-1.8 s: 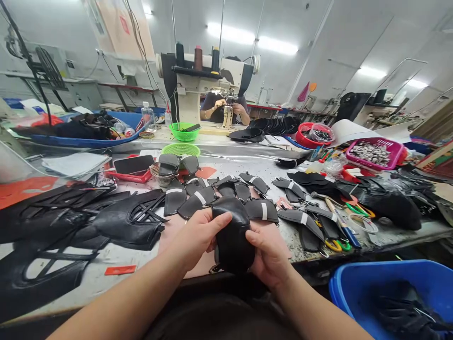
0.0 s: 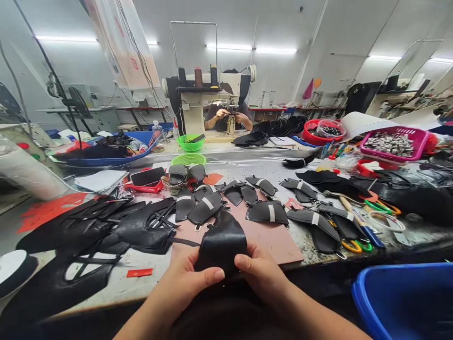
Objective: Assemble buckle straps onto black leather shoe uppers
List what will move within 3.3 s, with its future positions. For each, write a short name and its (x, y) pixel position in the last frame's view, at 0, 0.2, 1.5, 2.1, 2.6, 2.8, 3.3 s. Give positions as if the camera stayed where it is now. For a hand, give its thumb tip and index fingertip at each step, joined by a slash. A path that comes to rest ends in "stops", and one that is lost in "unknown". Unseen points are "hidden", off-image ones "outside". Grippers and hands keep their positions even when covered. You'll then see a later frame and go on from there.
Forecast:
black leather shoe upper with crossed straps: (222, 246) (218, 247) (228, 224) (234, 224) (235, 229) (241, 246) (236, 254)
left hand: (228, 271)/(226, 263) (224, 268)/(224, 259) (231, 217)/(225, 196) (235, 230)/(233, 221) (233, 236)/(226, 234) (225, 287)/(222, 289) (240, 290)/(241, 290)
right hand: (236, 260)/(220, 248) (231, 252)/(216, 245) (242, 233)/(236, 228) (235, 232)/(233, 220) (235, 241)/(233, 225) (264, 211)/(249, 221) (243, 263)/(233, 259)

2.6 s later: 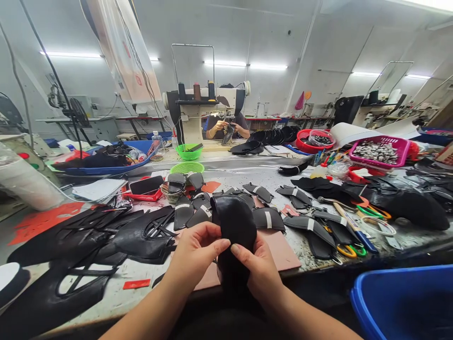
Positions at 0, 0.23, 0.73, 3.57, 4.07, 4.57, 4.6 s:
black leather shoe upper with crossed straps: (234, 236) (239, 253) (235, 261) (221, 173) stops
black leather heel piece with buckle: (258, 193) (258, 193) (258, 193) hidden (287, 185) (283, 239) (280, 238)
left hand: (232, 241)/(225, 239) (225, 290)/(221, 292) (239, 294)/(240, 296) unknown
right hand: (233, 246)/(232, 231) (260, 217)/(246, 226) (241, 267)/(232, 265) unknown

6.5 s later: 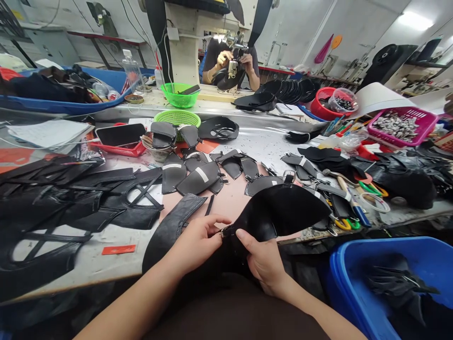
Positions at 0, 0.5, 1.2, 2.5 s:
black leather heel piece with buckle: (277, 213) (284, 217) (279, 215) (258, 211)
left hand: (229, 234)/(232, 225) (229, 235)/(230, 226) (223, 239)/(230, 234) (225, 225)/(224, 232)
right hand: (238, 230)/(240, 213) (238, 231)/(238, 218) (232, 228)/(230, 222) (229, 234)/(230, 220)

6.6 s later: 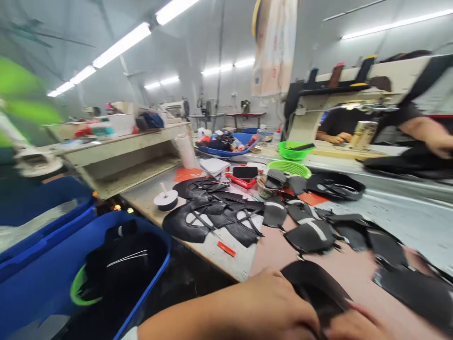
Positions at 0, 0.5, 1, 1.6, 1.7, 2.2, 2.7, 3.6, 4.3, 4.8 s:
black leather shoe upper with crossed straps: (315, 288) (333, 279) (334, 280) (335, 281) (336, 281) (342, 280) (337, 251) (343, 259) (350, 275) (343, 268)
black leather heel piece with buckle: hidden outside outside outside outside outside (344, 337) (346, 336) (356, 336) (356, 331)
left hand: outside (316, 315)/(314, 317) (315, 312)/(313, 315) (315, 311)/(319, 317) (317, 314)/(323, 320) (324, 303)/(327, 313) (322, 295)/(325, 305) (329, 298)/(320, 304) (337, 303)/(342, 311) (342, 308)/(343, 311)

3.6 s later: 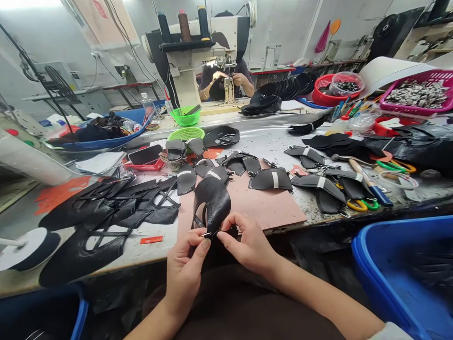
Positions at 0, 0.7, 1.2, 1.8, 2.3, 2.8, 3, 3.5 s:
black leather shoe upper with crossed straps: (212, 203) (214, 213) (210, 211) (218, 214) stops
left hand: (207, 238)/(207, 245) (211, 238)/(215, 240) (214, 239)/(218, 239) (215, 245)/(213, 251) (211, 244)/(211, 254) (207, 246)/(210, 253) (207, 246)/(210, 254) (207, 251)/(209, 257)
right hand: (221, 233)/(225, 234) (228, 241)/(237, 235) (230, 227)/(237, 232) (229, 229)/(227, 230) (229, 234)/(230, 227) (227, 237)/(233, 235) (227, 238)/(233, 236) (234, 226)/(230, 224)

